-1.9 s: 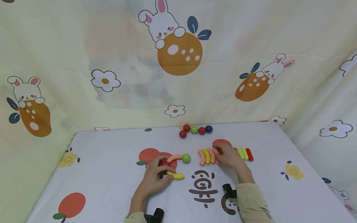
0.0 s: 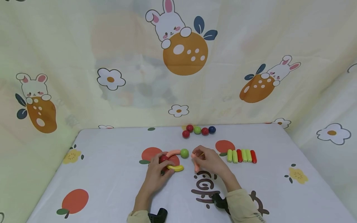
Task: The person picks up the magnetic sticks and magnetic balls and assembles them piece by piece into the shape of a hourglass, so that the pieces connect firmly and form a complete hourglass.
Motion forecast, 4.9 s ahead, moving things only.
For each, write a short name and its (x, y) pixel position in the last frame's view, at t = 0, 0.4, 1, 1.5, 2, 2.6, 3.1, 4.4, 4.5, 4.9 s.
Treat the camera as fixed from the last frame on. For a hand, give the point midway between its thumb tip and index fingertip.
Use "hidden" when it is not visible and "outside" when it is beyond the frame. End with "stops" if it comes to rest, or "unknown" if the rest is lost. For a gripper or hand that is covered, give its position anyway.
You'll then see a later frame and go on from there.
yellow curved magnetic stick: (175, 168) (176, 169) (175, 174) stops
left hand: (180, 165) (180, 167) (181, 171) (182, 173) (183, 173) (182, 167) (186, 173) stops
right hand: (198, 154) (195, 156) (194, 155) (195, 155) (194, 156) (194, 157) (195, 158) (221, 125) (221, 125) (216, 128)

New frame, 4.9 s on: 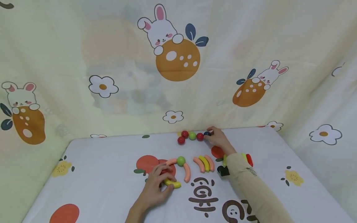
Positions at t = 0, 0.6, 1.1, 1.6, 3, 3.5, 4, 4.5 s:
dark blue magnetic ball: (207, 135) (207, 135) (206, 139) (203, 144) (188, 164) (183, 172) (182, 176) (181, 177)
right hand: (211, 132) (211, 133) (209, 137) (207, 141) (192, 161) (188, 170) (187, 173) (186, 175)

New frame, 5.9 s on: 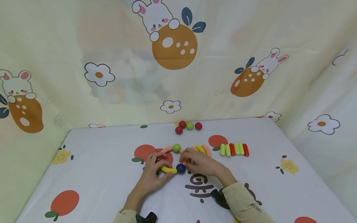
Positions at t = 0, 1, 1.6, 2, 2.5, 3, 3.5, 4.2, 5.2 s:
short red magnetic stick: (246, 150) (246, 150) (246, 150) (246, 150) (246, 150) (246, 149) (246, 145) (234, 141) (219, 142)
left hand: (179, 169) (175, 167) (176, 163) (171, 157) (172, 159) stops
right hand: (188, 163) (223, 140) (241, 139) (248, 144) (247, 145) (248, 145) (248, 140) (237, 136) (223, 138)

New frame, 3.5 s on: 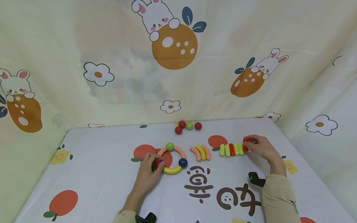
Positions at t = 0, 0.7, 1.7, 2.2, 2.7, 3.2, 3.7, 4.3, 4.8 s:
short red magnetic stick: (245, 145) (234, 141) (219, 142) (212, 144) (203, 146) (196, 148) (191, 150) (186, 153) (184, 155)
right hand: (247, 140) (237, 137) (223, 138) (216, 140) (208, 142) (201, 145) (195, 147) (190, 150) (188, 152)

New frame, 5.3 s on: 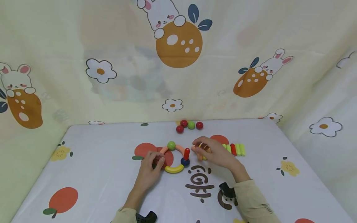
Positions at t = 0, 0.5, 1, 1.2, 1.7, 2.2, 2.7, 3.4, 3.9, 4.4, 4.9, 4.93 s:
yellow curved magnetic stick: (175, 170) (175, 170) (175, 173) (177, 175) (177, 175) (177, 171) (179, 161) (180, 157) stops
pink curved magnetic stick: (163, 151) (163, 153) (160, 154) (158, 163) (157, 166) (154, 169) (163, 178) (171, 178) stops
green magnetic ball: (171, 146) (171, 146) (167, 148) (164, 152) (160, 157) (157, 162) (153, 167) (158, 171) stops
red magnetic ball: (160, 163) (162, 165) (162, 169) (163, 175) (164, 175) (165, 176) (176, 174) (182, 169) stops
pink curved magnetic stick: (181, 149) (181, 149) (178, 150) (175, 152) hidden hidden hidden (157, 161) stops
dark blue magnetic ball: (185, 162) (185, 162) (184, 162) (183, 162) (183, 162) (178, 158) (170, 153) stops
short red magnetic stick: (186, 154) (187, 154) (185, 154) (183, 155) (183, 155) (176, 150) (168, 146) stops
short lime magnetic stick: (242, 149) hidden hidden hidden (243, 149) (242, 149) (242, 144) (230, 140) (219, 140) (212, 143) (205, 144) (204, 144)
left hand: (171, 157) (171, 144) (171, 148) (169, 150) (187, 153) (180, 152) (172, 152) stops
right hand: (200, 147) (229, 139) (238, 143) (239, 144) (244, 146) (243, 146) (243, 140) (233, 137) (223, 137) (215, 139) (208, 142) (207, 143)

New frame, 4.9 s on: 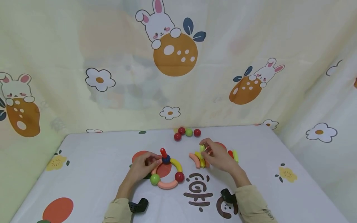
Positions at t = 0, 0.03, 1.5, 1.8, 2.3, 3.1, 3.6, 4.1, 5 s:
yellow curved magnetic stick: (177, 164) (177, 164) (174, 160) (174, 160) (174, 160) (166, 161) (167, 162) (167, 161) (164, 157)
pink curved magnetic stick: (168, 186) (168, 186) (167, 183) (167, 183) (167, 183) (174, 182) (174, 183) (175, 181) (180, 167)
green magnetic ball: (155, 180) (155, 180) (155, 177) (155, 177) (155, 177) (160, 187) (160, 188) (162, 187) (174, 179)
red magnetic ball: (180, 177) (180, 177) (179, 175) (179, 175) (179, 175) (177, 168) (177, 169) (177, 167) (174, 156)
pink curved magnetic stick: (155, 169) (155, 169) hidden (155, 167) (155, 167) (151, 176) (151, 177) (152, 177) (160, 179)
dark blue magnetic ball: (166, 159) (166, 159) (166, 157) (166, 157) (166, 157) (155, 164) (155, 164) (154, 164) (154, 167)
short red magnetic stick: (163, 153) (163, 153) (165, 150) (165, 150) (165, 150) (153, 158) (153, 158) (153, 158) (152, 161)
short lime magnetic stick: (202, 151) (202, 151) (178, 166) (179, 167) (179, 167) (176, 161) (176, 161) (177, 159) (172, 150)
short lime magnetic stick: (235, 156) (235, 156) (235, 156) (235, 156) (235, 156) (235, 155) (234, 154) (235, 154) (227, 146)
left hand: (168, 158) (168, 158) (171, 153) (169, 155) (168, 157) (156, 160) (174, 158) (173, 159) (169, 155)
right hand: (205, 149) (205, 149) (183, 164) (184, 166) (186, 161) (227, 147) (234, 149) (236, 151) (230, 142)

